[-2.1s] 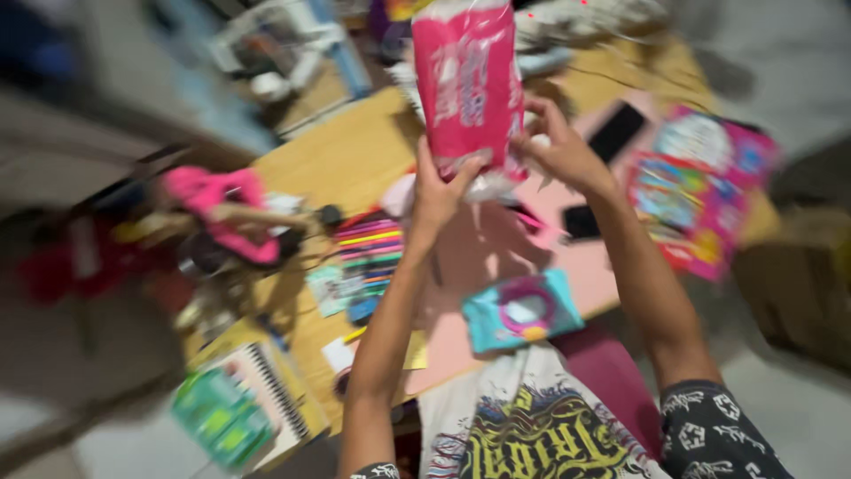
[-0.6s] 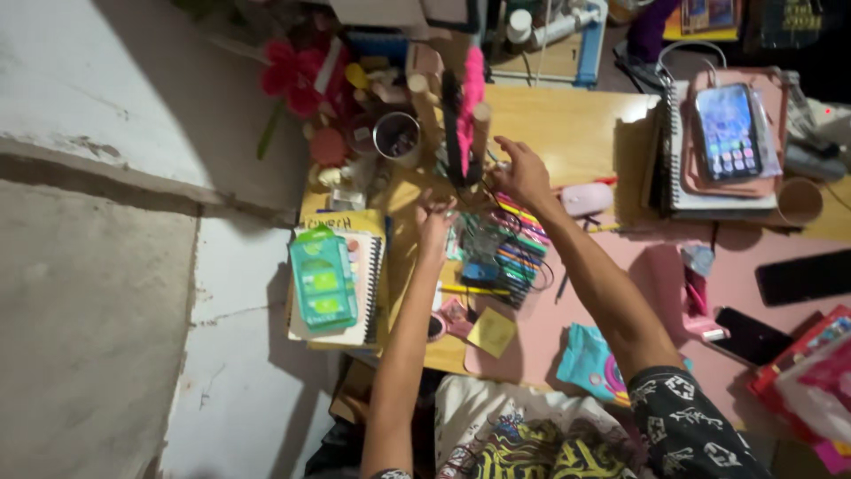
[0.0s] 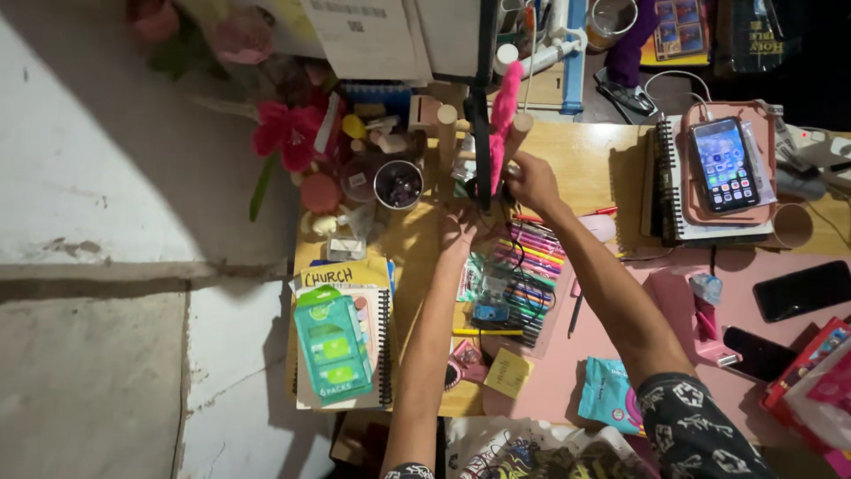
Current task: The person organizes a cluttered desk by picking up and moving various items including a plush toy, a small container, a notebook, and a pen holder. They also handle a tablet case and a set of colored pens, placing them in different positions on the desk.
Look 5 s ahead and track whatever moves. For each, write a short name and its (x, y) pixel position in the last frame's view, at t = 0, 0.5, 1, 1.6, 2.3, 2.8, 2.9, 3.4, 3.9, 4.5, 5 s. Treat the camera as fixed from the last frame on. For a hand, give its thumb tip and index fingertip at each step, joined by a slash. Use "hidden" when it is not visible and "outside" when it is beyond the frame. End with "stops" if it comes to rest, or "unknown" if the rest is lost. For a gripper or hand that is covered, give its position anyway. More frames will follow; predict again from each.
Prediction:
black headphone cable: (521, 273) (521, 273) (521, 273) (521, 273) (525, 272) (509, 260) (506, 249) (467, 286) (490, 308) (561, 279) (586, 269)
round black corded puck: hidden hidden hidden (549, 189) (564, 212) (546, 233) (548, 216) (524, 181) stops
crumpled white wipe: hidden hidden (516, 174) (567, 183) (575, 204) hidden hidden hidden (514, 322) (652, 308) (673, 290)
small clear plastic container: (495, 285) (495, 285) (495, 285) (495, 285) (489, 253) hidden hidden hidden hidden (431, 265) (431, 265)
left hand: (448, 202)/(457, 193) (455, 192)/(461, 184) (449, 201)/(454, 192) (485, 217)/(485, 207) (519, 260)/(499, 238) (492, 257)/(494, 257) (474, 262)/(476, 258) (442, 273)/(437, 264) (494, 318)/(449, 247) (501, 258)/(471, 235) (532, 195)/(533, 198)
right hand: (508, 174)/(501, 153) (509, 157)/(504, 138) (509, 178)/(512, 146) (550, 190)/(554, 171) (562, 212)/(564, 194) (558, 267)/(556, 233) (562, 253)/(565, 234) (581, 285)/(592, 279) (498, 334)/(486, 321) (636, 304)/(628, 295) (660, 288)/(659, 277)

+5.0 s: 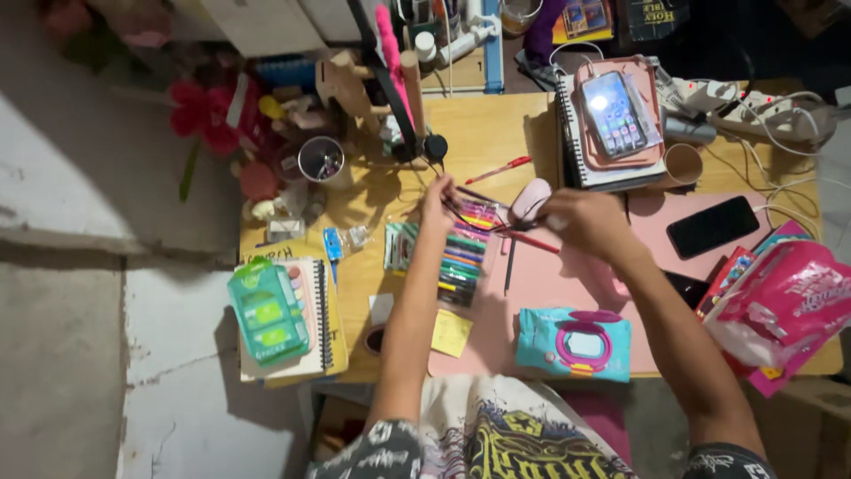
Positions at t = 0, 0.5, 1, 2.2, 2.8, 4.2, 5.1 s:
black headphone cable: (489, 221) (449, 210) (452, 252) (426, 257) (435, 227) (446, 272) (484, 264)
crumpled white wipe: (553, 221) (530, 180) hidden (573, 302) stops
left hand: (445, 164)/(451, 169) (379, 212)/(389, 213) (387, 248)/(434, 246) (400, 262)/(408, 256) (408, 241)/(415, 240) (477, 313)/(490, 300) (484, 303)/(477, 278)
right hand: (544, 222)/(540, 211) (519, 204)/(517, 192) (500, 276)/(489, 254) (457, 288)/(457, 282) (482, 230)/(478, 232) (456, 288)/(443, 268) (524, 273)/(513, 267)

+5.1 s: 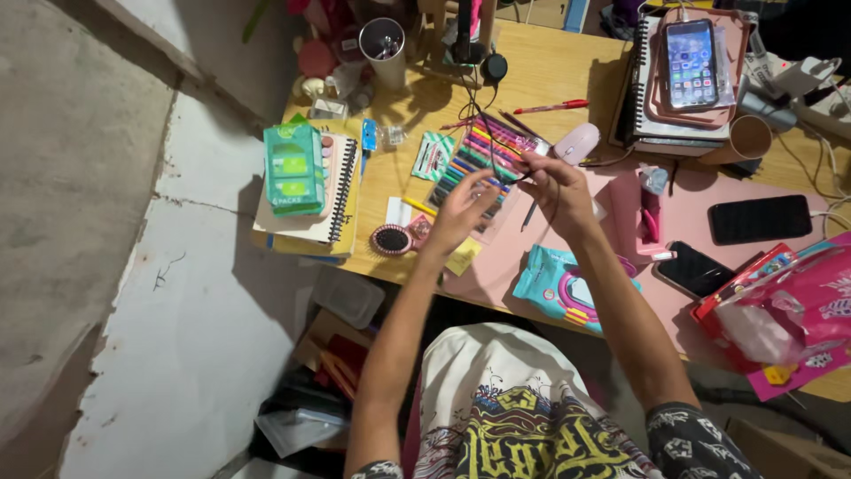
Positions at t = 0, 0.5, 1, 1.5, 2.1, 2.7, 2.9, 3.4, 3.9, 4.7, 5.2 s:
black headphone cable: (503, 173) (499, 173) (486, 168) (478, 163) (482, 155) (492, 166) (488, 173) (488, 169) (472, 185) (477, 183) (451, 178)
left hand: (493, 193)/(494, 175) (480, 172)/(484, 166) (485, 179)/(495, 168) (468, 161)/(476, 154) (475, 157)/(477, 151) (488, 171)/(491, 172) (494, 172)/(504, 173) (483, 146)/(495, 156) (478, 160)/(486, 172) (451, 149)/(465, 162) (437, 141)/(452, 136)
right hand: (540, 176)/(532, 167) (545, 203)/(531, 195) (507, 167)/(506, 161) (495, 178)/(506, 163) (499, 151)/(504, 138) (496, 169)/(497, 159) (496, 179)/(495, 164) (523, 156)/(516, 160) (495, 177)/(489, 151) (565, 142)/(565, 144) (542, 174)/(525, 172)

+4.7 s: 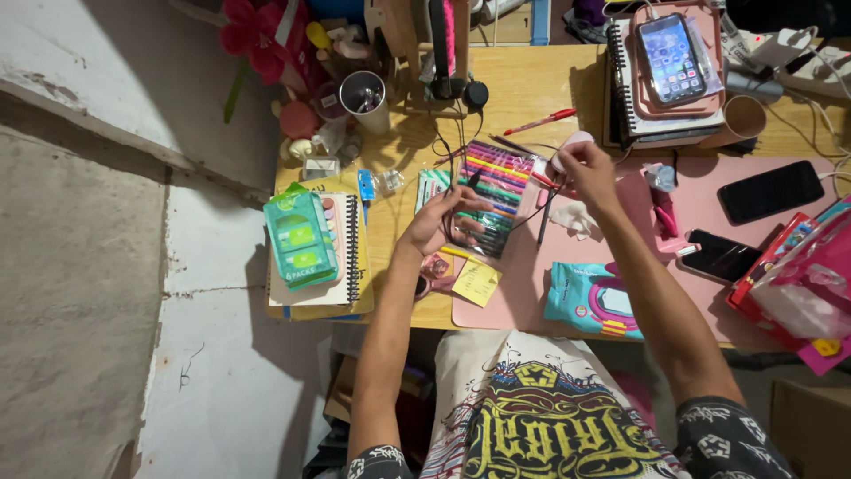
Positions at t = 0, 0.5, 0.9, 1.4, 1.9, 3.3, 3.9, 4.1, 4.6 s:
black headphone cable: (485, 213) (460, 216) (464, 225) (454, 216) (451, 206) (468, 173) (475, 169) (466, 172) (479, 161)
left hand: (454, 187)/(470, 197) (437, 181)/(450, 172) (441, 189)/(446, 183) (442, 186)/(444, 182) (436, 187)/(439, 182) (426, 191)/(422, 182) (480, 205)/(476, 201) (454, 211)/(451, 205) (469, 120)/(469, 123)
right hand: (562, 154)/(563, 156) (553, 198)/(534, 197) (547, 248)/(533, 224) (469, 234)/(466, 200) (465, 202)/(468, 193) (518, 208)/(512, 203) (511, 192)/(508, 185) (516, 187)/(510, 185) (466, 236)/(457, 227)

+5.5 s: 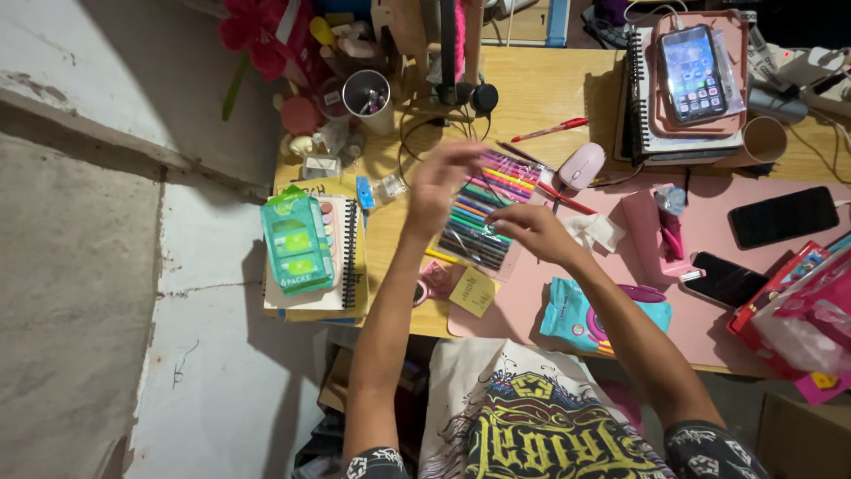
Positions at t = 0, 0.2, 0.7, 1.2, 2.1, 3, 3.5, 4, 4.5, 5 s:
black headphone cable: (472, 166) (477, 164) (475, 139) (461, 171) (438, 228) (442, 206) (416, 199) (429, 197) (496, 171) (498, 160)
round black corded puck: (484, 97) (484, 97) (484, 97) (484, 97) (450, 148) (455, 141) (450, 141) (517, 130) (555, 104) (558, 101)
left hand: (460, 168)/(474, 160) (441, 160)/(442, 153) (468, 173)/(461, 160) (432, 204)/(433, 197) (354, 232)/(375, 209) (440, 216)/(436, 212) (413, 213)/(424, 218) (406, 201)/(405, 189) (486, 189)/(486, 175) (516, 178)/(495, 160)
right hand: (499, 227)/(492, 221) (549, 175)/(540, 169) (569, 141)/(563, 138) (542, 162)/(566, 129) (457, 295)/(450, 283) (473, 217)/(459, 209) (443, 158)/(447, 156) (503, 147)/(503, 150) (552, 130)/(560, 131) (559, 144)/(573, 95)

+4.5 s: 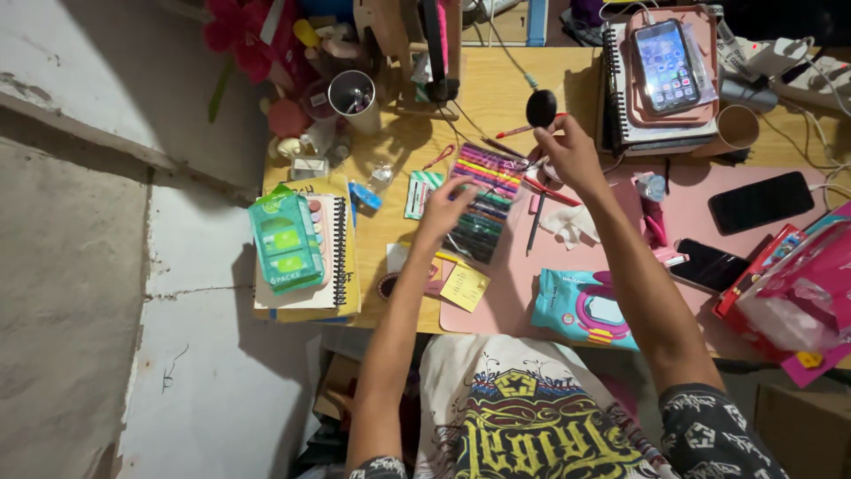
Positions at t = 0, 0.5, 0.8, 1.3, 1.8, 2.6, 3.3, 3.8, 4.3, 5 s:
black headphone cable: (485, 173) (487, 162) (459, 153) (421, 190) (417, 196) (412, 198) (428, 200) (432, 193) (406, 195) (409, 204)
round black corded puck: (541, 108) (544, 104) (532, 115) (579, 99) (543, 114) (471, 116) (462, 113) (468, 114) stops
left hand: (476, 191)/(476, 178) (505, 180)/(485, 163) (456, 160)/(461, 162) (412, 160)/(413, 168) (425, 178)/(425, 155) (407, 199)/(401, 181) (521, 285)/(516, 285) (481, 204)/(476, 221) (348, 169)/(363, 181) (386, 205)/(397, 224)
right hand: (537, 131)/(545, 132) (544, 144)/(556, 96) (556, 144)/(548, 114) (624, 142)/(599, 119) (576, 171)/(565, 151) (509, 243)/(502, 235) (603, 123)/(597, 112) (490, 209)/(481, 192) (548, 152)/(546, 147) (546, 149)/(542, 140)

